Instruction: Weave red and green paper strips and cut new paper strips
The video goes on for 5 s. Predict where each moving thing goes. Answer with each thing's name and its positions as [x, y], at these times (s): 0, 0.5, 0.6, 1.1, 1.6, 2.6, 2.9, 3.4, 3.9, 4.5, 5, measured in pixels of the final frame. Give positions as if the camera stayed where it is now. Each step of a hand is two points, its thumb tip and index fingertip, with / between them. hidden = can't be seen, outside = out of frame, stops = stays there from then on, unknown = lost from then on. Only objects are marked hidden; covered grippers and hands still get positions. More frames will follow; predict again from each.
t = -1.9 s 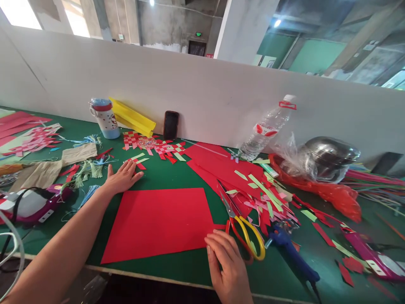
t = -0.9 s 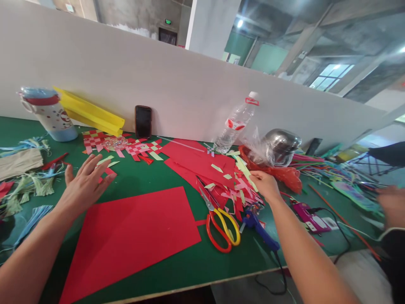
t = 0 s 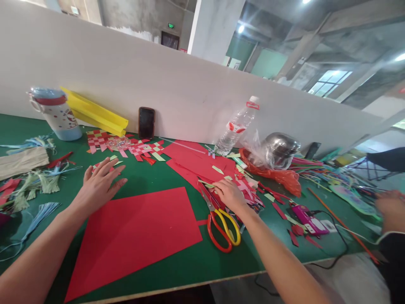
red paper sheet: [136, 236] [136, 236] [136, 236] [136, 236] [136, 236] [136, 236] [138, 252] [146, 274] [183, 237] stops
pink paper sheet: hidden hidden hidden hidden outside [60, 183] [66, 176] [133, 215] [138, 227] [139, 232] [139, 233]
small red and green woven paper piece: [109, 162] [109, 162] [109, 162] [109, 162] [109, 162] [109, 162] [109, 162] [109, 162] [165, 182] [168, 183] [171, 180]
left hand: [123, 178]/[124, 169] [125, 179]/[126, 170] [124, 179]/[126, 170] [125, 177]/[124, 181] [149, 222]/[165, 215] [75, 220]/[78, 221] [57, 208]/[59, 206] [123, 255]/[129, 248] [113, 278]/[122, 268] [112, 298]/[118, 268] outside/[117, 275]
right hand: [213, 189]/[212, 184] [239, 178]/[240, 174] [243, 177]/[244, 172] [241, 175]/[242, 172] [202, 193]/[199, 184] [156, 254]/[151, 232] [161, 261]/[154, 240] [180, 235]/[181, 206] [174, 193]/[171, 183] [168, 182]/[170, 176] [168, 178]/[169, 176]

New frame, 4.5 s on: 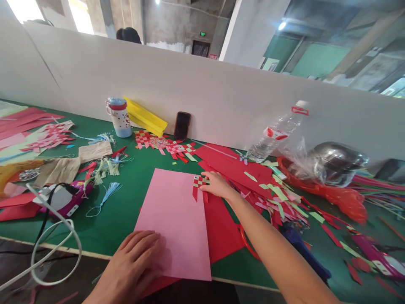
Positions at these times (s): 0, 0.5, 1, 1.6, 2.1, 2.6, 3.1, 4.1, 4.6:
red paper sheet: [221, 230] [221, 230] [221, 230] [190, 260] [272, 230] [361, 197] [232, 163] [236, 165] [234, 160]
pink paper sheet: [177, 221] [175, 223] [175, 223] [163, 208] [187, 225] stops
small red and green woven paper piece: [199, 183] [203, 181] [146, 160] [137, 165] stops
left hand: [160, 268]/[164, 245] [160, 295]/[164, 251] [154, 260]/[162, 244] [140, 233]/[150, 219] [144, 233]/[154, 220] [212, 191]/[216, 182] [215, 164]/[210, 160] [221, 151]/[218, 150] [216, 165]/[213, 162]
right hand: [200, 183]/[202, 177] [201, 178]/[201, 177] [150, 154]/[153, 151] [198, 294]/[191, 252] unknown

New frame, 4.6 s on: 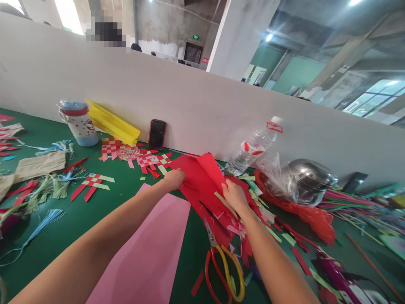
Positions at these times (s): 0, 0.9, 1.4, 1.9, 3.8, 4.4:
red paper sheet: [209, 173] [209, 180] [209, 174] [209, 169] [209, 172] [215, 221]
red paper sheet: hidden hidden hidden hidden [196, 189] [131, 203]
left hand: [188, 179]/[186, 175] [194, 155]/[192, 152] unknown

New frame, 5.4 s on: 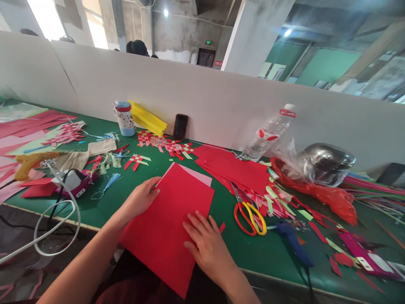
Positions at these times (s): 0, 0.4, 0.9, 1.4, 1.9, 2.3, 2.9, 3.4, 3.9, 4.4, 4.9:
red paper sheet: [170, 221] [177, 209] [175, 214] [174, 226] [173, 225] [170, 229] [190, 180] [193, 169] [200, 169] [198, 165] [198, 162]
pink paper sheet: [196, 176] [196, 176] [196, 176] [194, 173] [196, 173] [204, 176] [211, 147] [196, 147] [203, 145] [202, 137] hidden
left hand: [157, 189]/[161, 180] [159, 199]/[159, 183] [156, 201]/[159, 188] [158, 197]/[162, 186] [165, 194]/[162, 188] [166, 193]/[166, 184] [170, 159]/[156, 142] [165, 158]/[161, 152] [171, 164]/[169, 158] stops
right hand: [185, 240]/[181, 223] [188, 220]/[186, 205] [225, 230]/[223, 217] [201, 186]/[205, 178] [201, 190]/[208, 184] [205, 188]/[210, 178] [221, 174]/[219, 175] [226, 174]/[228, 176] [225, 174]/[227, 169] [226, 173]/[228, 168] [222, 173]/[222, 170]

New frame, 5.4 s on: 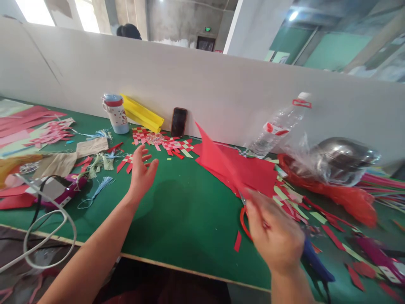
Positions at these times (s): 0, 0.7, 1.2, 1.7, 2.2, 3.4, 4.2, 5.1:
red paper sheet: [220, 162] hidden hidden hidden [161, 185] hidden [232, 178] [232, 178]
left hand: [158, 160]/[146, 146] [163, 266]/[174, 245] [159, 259]/[169, 250] [159, 255]/[172, 249] [160, 246]/[161, 249] [150, 248]/[158, 246] [150, 248]/[156, 247] [155, 237]/[152, 238]
right hand: [248, 207]/[244, 193] [201, 257]/[186, 247] [225, 265]/[216, 257] [224, 262]/[216, 258] [231, 241]/[222, 230] unknown

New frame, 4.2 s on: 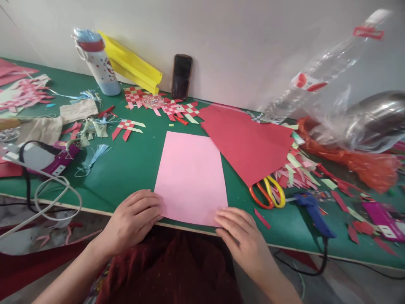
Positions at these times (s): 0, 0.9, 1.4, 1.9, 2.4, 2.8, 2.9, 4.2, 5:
left hand: [158, 212]/[164, 211] [162, 203]/[159, 204] [182, 207]/[175, 214] [179, 204]/[175, 210] [178, 203]/[171, 211] [171, 202]/[170, 209] [169, 203]/[168, 207] [160, 210]/[174, 201] [191, 250]/[195, 214]
right hand: [220, 227]/[214, 220] [219, 210]/[224, 217] [219, 212]/[224, 217] [213, 211]/[218, 218] [212, 211]/[220, 219] [212, 210]/[220, 219] [212, 211]/[221, 220] [213, 210]/[220, 215] [226, 210]/[227, 213]

